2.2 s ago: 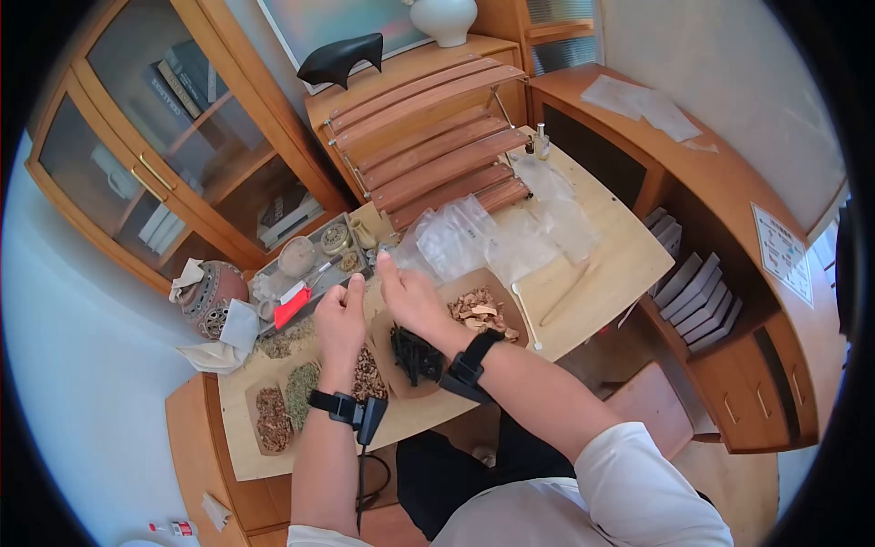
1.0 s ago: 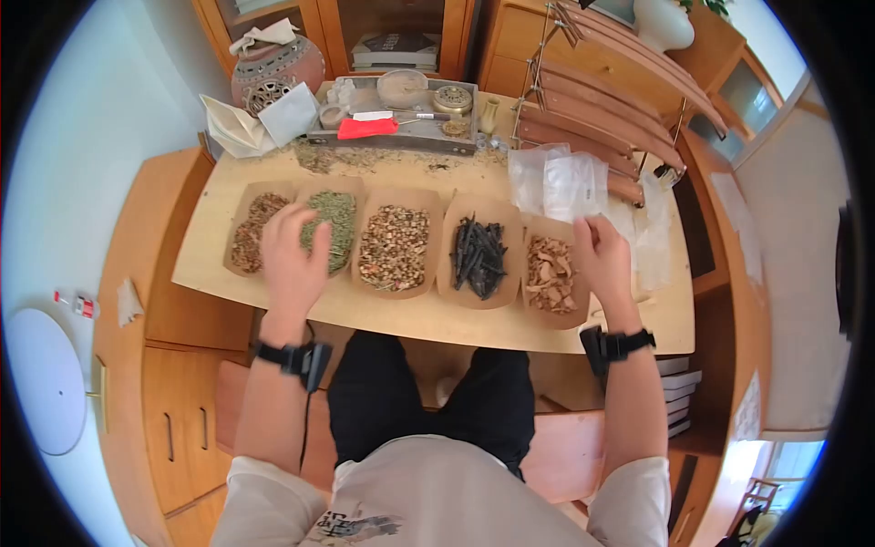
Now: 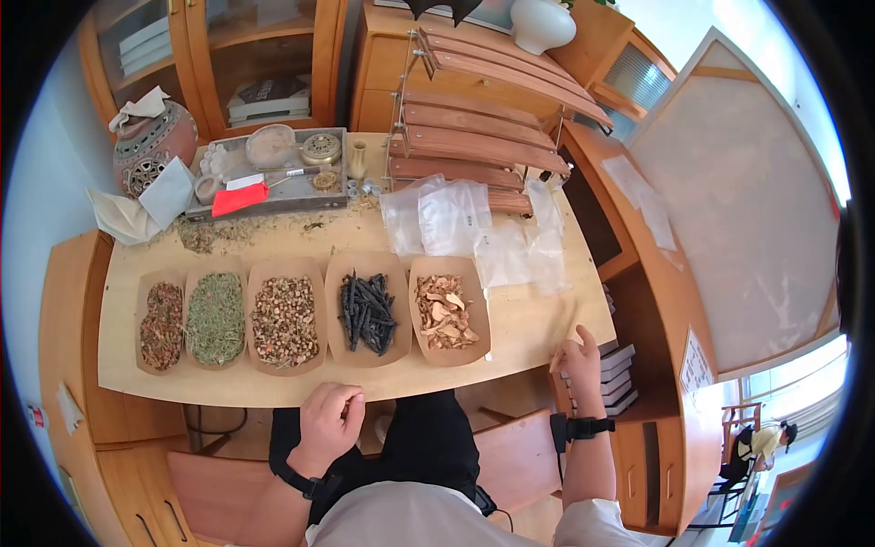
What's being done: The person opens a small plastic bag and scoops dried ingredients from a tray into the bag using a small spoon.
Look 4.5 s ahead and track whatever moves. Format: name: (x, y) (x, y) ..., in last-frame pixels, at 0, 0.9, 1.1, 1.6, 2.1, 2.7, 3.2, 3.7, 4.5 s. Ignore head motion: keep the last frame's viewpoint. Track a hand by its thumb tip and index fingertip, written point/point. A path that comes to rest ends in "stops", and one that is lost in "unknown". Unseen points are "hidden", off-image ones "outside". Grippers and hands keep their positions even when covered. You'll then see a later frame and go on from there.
small clear plastic bag: (547, 264) (548, 276) (550, 316) (364, 445) (351, 446) (332, 438) (319, 417) (246, 422) (256, 346)
bamboo tongs: (565, 330) (585, 290) (597, 358) (399, 504) (358, 468) (520, 309) (509, 313) stops
small white spoon: (488, 330) (488, 330) (488, 330) (488, 330) (488, 330) (488, 330) (488, 330) (430, 320) (312, 296)
left hand: (359, 395)/(358, 394) (366, 400)/(364, 397) (381, 423)/(380, 409) (382, 477)/(400, 447) (338, 464)/(338, 452) (299, 441)/(301, 432) (288, 430)/(275, 429) (239, 428)/(225, 409) (254, 353)/(248, 326)
right hand: (560, 344)/(567, 334) (557, 299)/(560, 307) (562, 355)/(563, 362) (407, 482)/(403, 470) (381, 451)/(376, 443) (530, 325)/(532, 323) (497, 335)/(501, 335) (537, 346)/(541, 348) (353, 300)/(345, 293)

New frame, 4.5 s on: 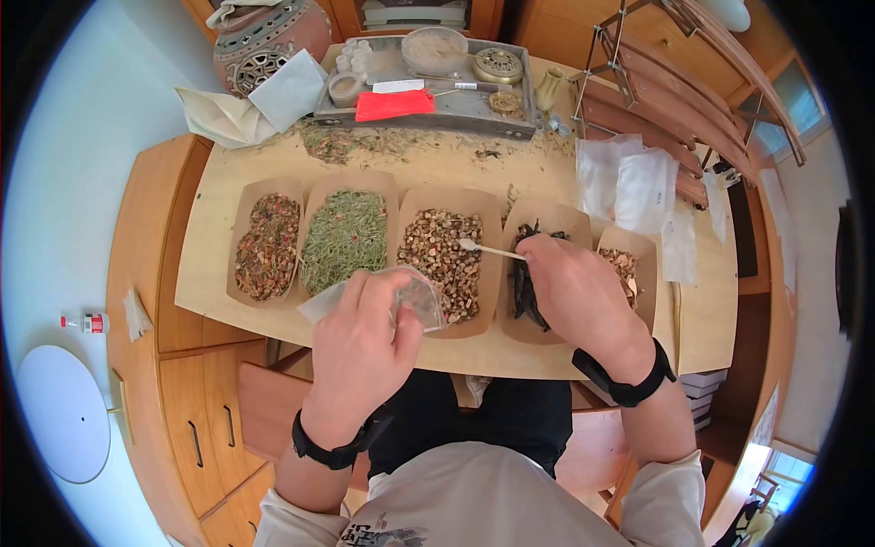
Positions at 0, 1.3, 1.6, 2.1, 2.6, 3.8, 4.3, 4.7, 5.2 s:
small clear plastic bag: (403, 299) (398, 280) (396, 285) (387, 279) stops
small white spoon: (494, 250) (495, 239) (468, 257) (472, 259) (496, 251) (484, 240) (460, 271) (463, 257) (485, 224)
left hand: (402, 312)/(402, 277) (405, 293)/(395, 249) (390, 297)/(388, 262) (374, 287)/(375, 253) (375, 288)/(374, 253) (373, 292)/(372, 253) (371, 292)/(363, 253) (374, 290)/(366, 251) (377, 296)/(371, 252)
right hand: (544, 267)/(533, 255) (539, 267)/(532, 250) (502, 266)/(497, 255) (511, 259)/(502, 260) (540, 271)/(533, 251) (530, 255)/(531, 250) (497, 272)/(489, 271) (509, 264)/(502, 264) (527, 245)/(518, 233)

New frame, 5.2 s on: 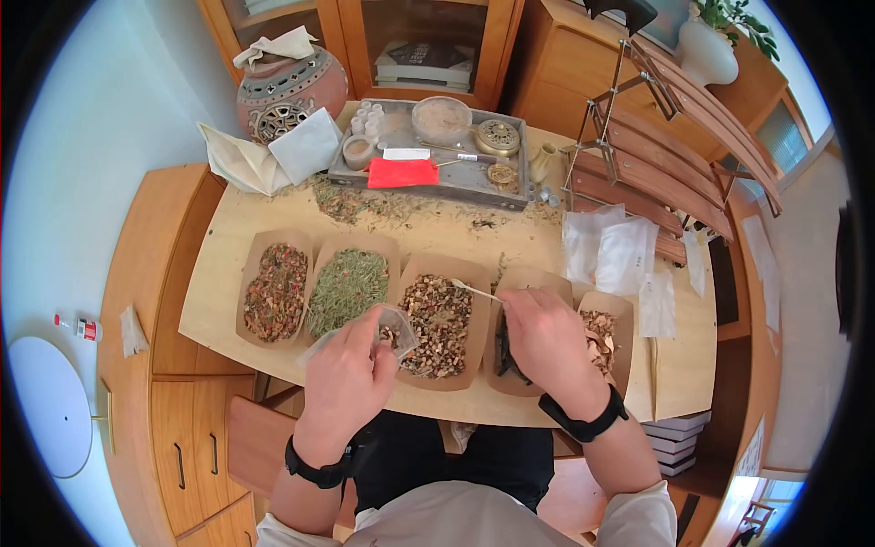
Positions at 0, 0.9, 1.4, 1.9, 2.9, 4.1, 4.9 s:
small white spoon: (479, 293) (468, 317) (482, 311) (459, 330) (473, 332) (485, 320) (459, 341)
right hand: (514, 310)/(506, 300) (509, 322)/(496, 319) (516, 324)/(508, 310) (490, 331)/(480, 329) (507, 337)/(502, 329) (523, 330)/(517, 321) (497, 342)/(485, 340)

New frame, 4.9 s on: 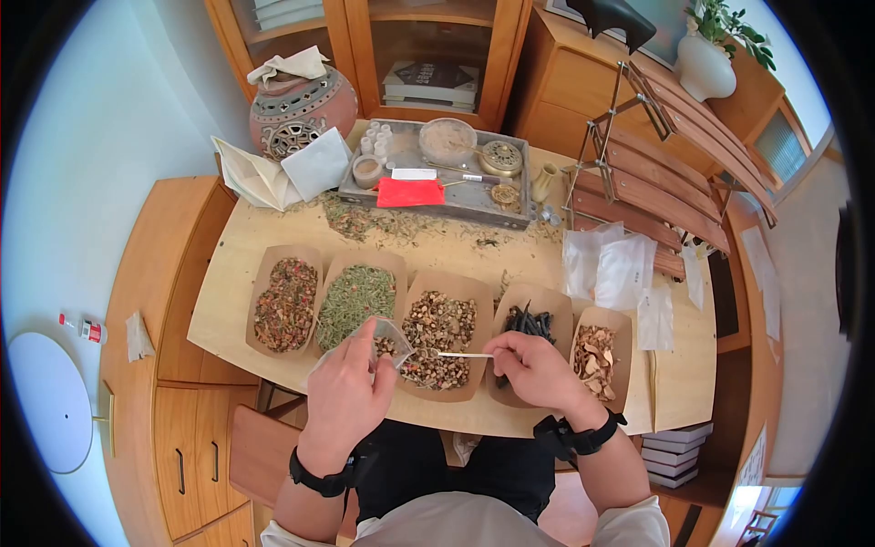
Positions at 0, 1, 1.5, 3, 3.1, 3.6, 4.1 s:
small clear plastic bag: (386, 343) (391, 343) (388, 342) (402, 352) (405, 352) (388, 353) (390, 350)
left hand: (383, 361)/(371, 319) (389, 360)/(377, 319) (385, 360)/(374, 318) (399, 369)/(390, 324) (403, 371)/(392, 329) (388, 375)/(374, 330) (387, 368)/(376, 324)

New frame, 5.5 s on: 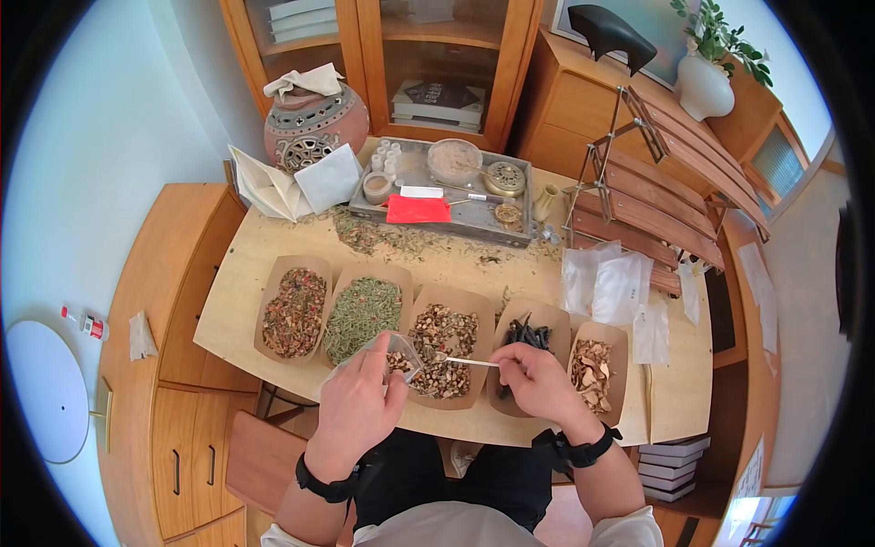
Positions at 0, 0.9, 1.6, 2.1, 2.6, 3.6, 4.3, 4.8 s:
small white spoon: (469, 361) (463, 378) (474, 364) (479, 353) (457, 364) (456, 366) (455, 361) (462, 371)
right hand: (502, 364)/(493, 364) (492, 381)/(485, 374) (509, 367)/(500, 366) (513, 364)/(507, 354) (488, 367)/(479, 364) (485, 373)/(479, 364) (493, 373)/(485, 365) (491, 380)/(486, 371)

